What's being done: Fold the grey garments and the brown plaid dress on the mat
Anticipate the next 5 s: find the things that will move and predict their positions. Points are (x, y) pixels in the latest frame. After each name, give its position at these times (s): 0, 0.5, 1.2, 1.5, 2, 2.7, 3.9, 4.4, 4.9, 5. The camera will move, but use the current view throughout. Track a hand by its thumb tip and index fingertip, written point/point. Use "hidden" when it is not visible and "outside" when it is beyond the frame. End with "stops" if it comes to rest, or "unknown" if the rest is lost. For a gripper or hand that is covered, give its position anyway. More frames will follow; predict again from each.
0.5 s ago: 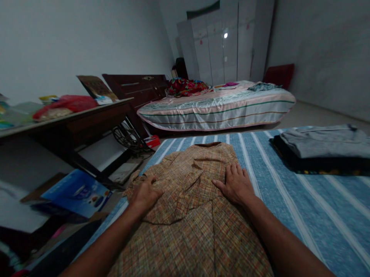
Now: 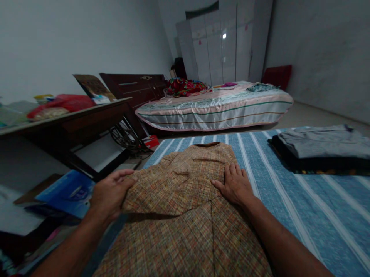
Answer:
brown plaid dress: (186, 206) (187, 205) (188, 206) (188, 204) (188, 205) (188, 203) hidden (190, 200) (187, 200) (186, 199)
left hand: (137, 176)/(135, 172) (125, 193)/(124, 190) (217, 164)/(219, 164) (220, 164)/(220, 160) (222, 164)/(219, 158) (208, 155)/(208, 151) unknown

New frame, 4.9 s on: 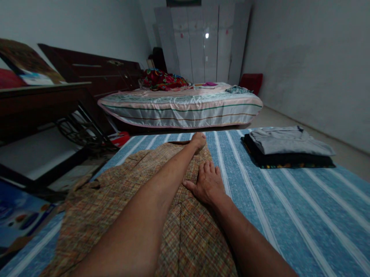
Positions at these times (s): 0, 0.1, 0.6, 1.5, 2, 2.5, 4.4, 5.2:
brown plaid dress: (156, 207) (156, 207) (157, 208) (157, 209) (152, 213) (149, 223) stops

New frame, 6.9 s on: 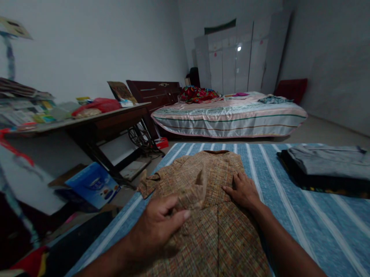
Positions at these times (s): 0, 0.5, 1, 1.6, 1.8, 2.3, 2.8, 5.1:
left hand: (189, 212)/(182, 219) (227, 250)/(216, 256) outside outside (222, 246)/(221, 225) (222, 234)/(216, 212) (228, 218)/(225, 199) (239, 206)/(228, 184)
right hand: (225, 186)/(233, 177) (235, 182)/(232, 181) (232, 175)/(233, 184) (230, 181)/(235, 184) stops

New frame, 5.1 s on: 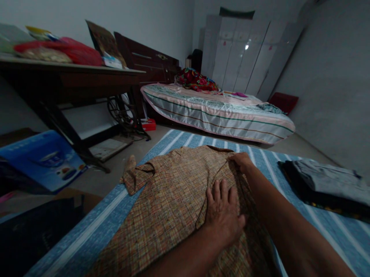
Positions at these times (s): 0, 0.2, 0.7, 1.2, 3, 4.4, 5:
brown plaid dress: (185, 206) (183, 205) (184, 205) (183, 206) (185, 212) (190, 213) (187, 218)
left hand: (248, 215)/(234, 188) (249, 215)/(232, 188) (250, 217)/(231, 193) (250, 215)/(231, 186) (209, 189)/(206, 198) (207, 207)/(203, 207) (208, 235)/(214, 219)

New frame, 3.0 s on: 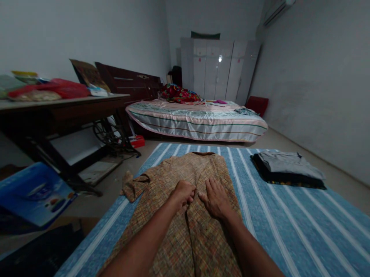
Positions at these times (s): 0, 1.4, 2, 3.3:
brown plaid dress: (179, 208) (183, 207) (181, 211) (178, 226)
left hand: (196, 187)/(194, 193) (196, 200)/(192, 201) (197, 219)/(201, 208) (198, 235)/(198, 217)
right hand: (200, 193)/(207, 181) (201, 193)/(206, 180) (199, 194)/(206, 180) (207, 235)/(213, 210)

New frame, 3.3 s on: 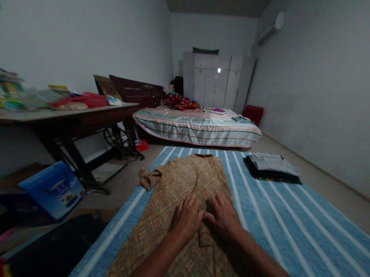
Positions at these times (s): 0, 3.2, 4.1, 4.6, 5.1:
brown plaid dress: (184, 208) (187, 189) (186, 190) (188, 188) (191, 186)
left hand: (200, 212)/(200, 202) (211, 157)/(211, 157) (213, 156)/(210, 157) unknown

